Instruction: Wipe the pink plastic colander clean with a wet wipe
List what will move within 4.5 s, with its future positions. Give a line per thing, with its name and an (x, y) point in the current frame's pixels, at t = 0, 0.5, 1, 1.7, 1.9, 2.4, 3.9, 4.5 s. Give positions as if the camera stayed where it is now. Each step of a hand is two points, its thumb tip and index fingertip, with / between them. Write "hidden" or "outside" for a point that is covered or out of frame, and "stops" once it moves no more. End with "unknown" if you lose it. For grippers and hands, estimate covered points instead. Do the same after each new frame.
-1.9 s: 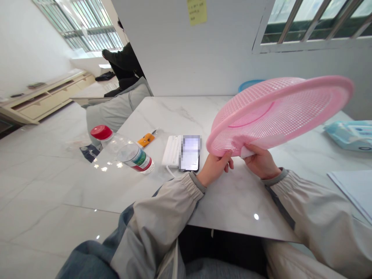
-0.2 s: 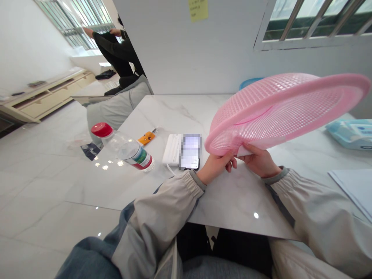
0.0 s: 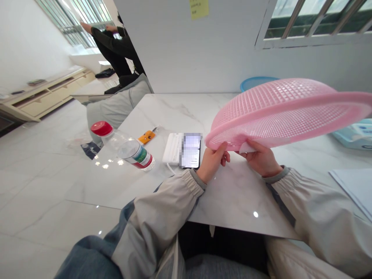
pink plastic colander: (280, 112) (273, 112) (259, 105) (263, 104) (261, 104) (253, 102) (240, 110) (242, 113)
white wet wipe: (248, 147) (248, 147) (248, 148) (254, 145) (254, 146) (250, 147) (262, 139) (267, 134)
left hand: (228, 141)/(227, 158) (229, 142)/(229, 158) (241, 151)/(236, 166) (233, 145)/(229, 160) (234, 146)/(230, 162) (236, 146)/(232, 163) (232, 140)/(228, 156) (230, 138)/(230, 148)
right hand: (245, 138)/(243, 136) (246, 138)/(243, 137) (245, 139)/(240, 140) (254, 134)/(256, 137) (255, 135)/(254, 136) (247, 138)/(244, 138) (244, 141)/(249, 154) (250, 136)/(256, 152)

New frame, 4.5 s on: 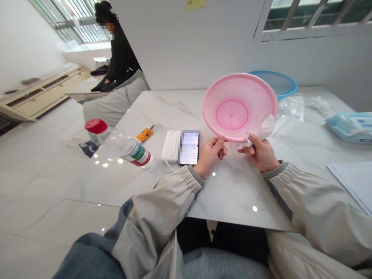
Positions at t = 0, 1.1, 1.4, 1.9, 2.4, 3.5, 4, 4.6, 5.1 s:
pink plastic colander: (239, 109) (229, 120) (230, 120) stops
white wet wipe: (264, 129) (256, 131) (255, 133) (257, 132) (261, 129) (263, 128) (260, 131) (263, 129) (264, 130)
left hand: (227, 134)/(227, 144) (215, 129)/(210, 140) (226, 135)/(218, 143) (229, 137)/(224, 150) (220, 131)/(215, 142) (227, 135)/(225, 145) (231, 138)/(232, 146) (228, 136)/(227, 145) (231, 138)/(229, 147)
right hand: (247, 132)/(254, 148) (244, 134)/(247, 147) (241, 137)/(241, 146) (240, 137)/(244, 146) (245, 134)/(249, 144) (247, 131)/(252, 143) (242, 136)/(247, 146) (246, 131)/(253, 147) (244, 135)/(250, 149)

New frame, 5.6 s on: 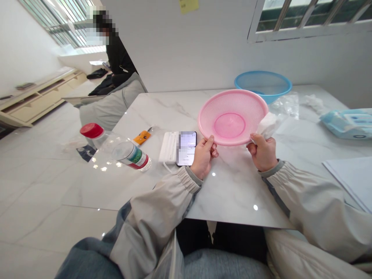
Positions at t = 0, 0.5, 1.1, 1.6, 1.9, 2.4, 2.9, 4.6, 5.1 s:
pink plastic colander: (233, 118) (228, 117) (231, 113) (234, 107) (229, 116) (234, 110) (240, 99) (244, 95) (253, 91)
white wet wipe: (266, 126) (264, 127) (262, 132) (269, 128) (262, 129) (260, 137) (266, 137) (267, 141) (267, 143)
left hand: (216, 132)/(211, 143) (222, 136)/(216, 143) (228, 138)/(221, 147) (217, 131)/(214, 144) (220, 134)/(216, 146) (227, 137)/(222, 149) (217, 130)/(215, 142) (230, 142)/(228, 158) (216, 132)/(214, 138)
right hand: (250, 134)/(255, 142) (247, 130)/(255, 142) (238, 138)/(243, 146) (244, 135)/(248, 147) (243, 134)/(247, 140) (236, 141)/(238, 152) (237, 139)/(241, 152) (236, 141)/(239, 154) (236, 137)/(239, 153)

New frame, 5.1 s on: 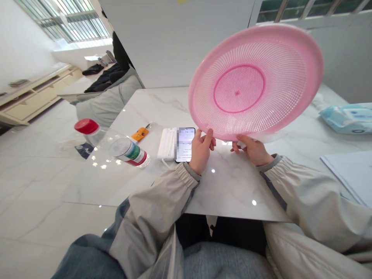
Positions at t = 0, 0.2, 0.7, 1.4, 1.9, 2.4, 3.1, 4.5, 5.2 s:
pink plastic colander: (251, 84) (253, 86) (249, 87) (244, 86) (239, 94) (245, 89) (240, 95) (242, 110) (218, 96)
white wet wipe: (265, 138) (265, 139) (262, 138) (267, 134) (261, 137) (265, 137) (263, 136) (272, 133) (264, 118)
left hand: (214, 127)/(212, 134) (216, 128)/(214, 139) (225, 135)/(221, 148) (225, 134)/(221, 148) (227, 135)/(222, 149) (214, 127)/(213, 137) (217, 129)/(214, 138) (201, 129)/(208, 143) (207, 127)/(202, 123)
right hand: (234, 133)/(237, 149) (235, 132)/(238, 148) (234, 133)/(235, 150) (235, 131)/(237, 145) (231, 136)/(229, 152) (233, 134)/(233, 153) (231, 137)/(227, 152) (243, 125)/(238, 133) (254, 119)/(247, 132)

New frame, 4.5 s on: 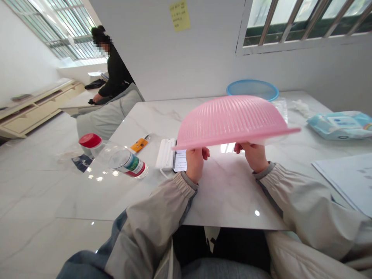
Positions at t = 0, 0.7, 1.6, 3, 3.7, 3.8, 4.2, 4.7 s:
pink plastic colander: (234, 122) (212, 110) (207, 112) (217, 117) (211, 116) (211, 116) (211, 116) (208, 115)
white wet wipe: (263, 142) (254, 128) (252, 125) (249, 125) (243, 142) (243, 142) (242, 143) (238, 143)
left hand: (197, 140)/(204, 153) (202, 138)/(198, 133) (200, 138)/(197, 135) (205, 142)/(201, 134) (202, 141)/(198, 134) stops
right hand: (235, 135)/(232, 143) (245, 130)/(240, 142) (260, 130)/(251, 134) (248, 136)/(248, 141) (256, 133)/(255, 124) (247, 137)/(249, 122) (236, 144)/(235, 138) (249, 136)/(243, 133)

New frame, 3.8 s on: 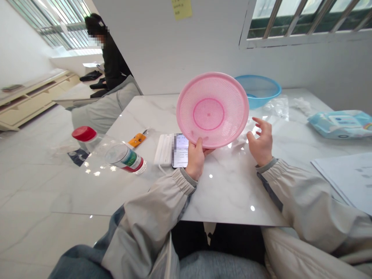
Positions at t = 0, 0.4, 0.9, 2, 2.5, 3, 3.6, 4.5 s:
pink plastic colander: (212, 111) (212, 111) (209, 110) (224, 112) (233, 107) (230, 106) (216, 116) (213, 124)
white wet wipe: (243, 139) (243, 140) (240, 140) (237, 134) (241, 131) (238, 136) (242, 141) (237, 143)
left hand: (203, 135)/(197, 130) (202, 136)/(198, 130) (201, 135)/(197, 130) (213, 138)/(208, 129) (215, 138)/(209, 128) (217, 137)/(217, 135) (236, 162)/(239, 141) (229, 157)/(232, 152)
right hand: (248, 133)/(251, 119) (237, 140)/(235, 134) (250, 133)/(245, 130) (244, 132)/(246, 122) (240, 131)/(240, 128) (232, 138)/(230, 135) (221, 149)/(220, 146) (238, 139)/(227, 135)

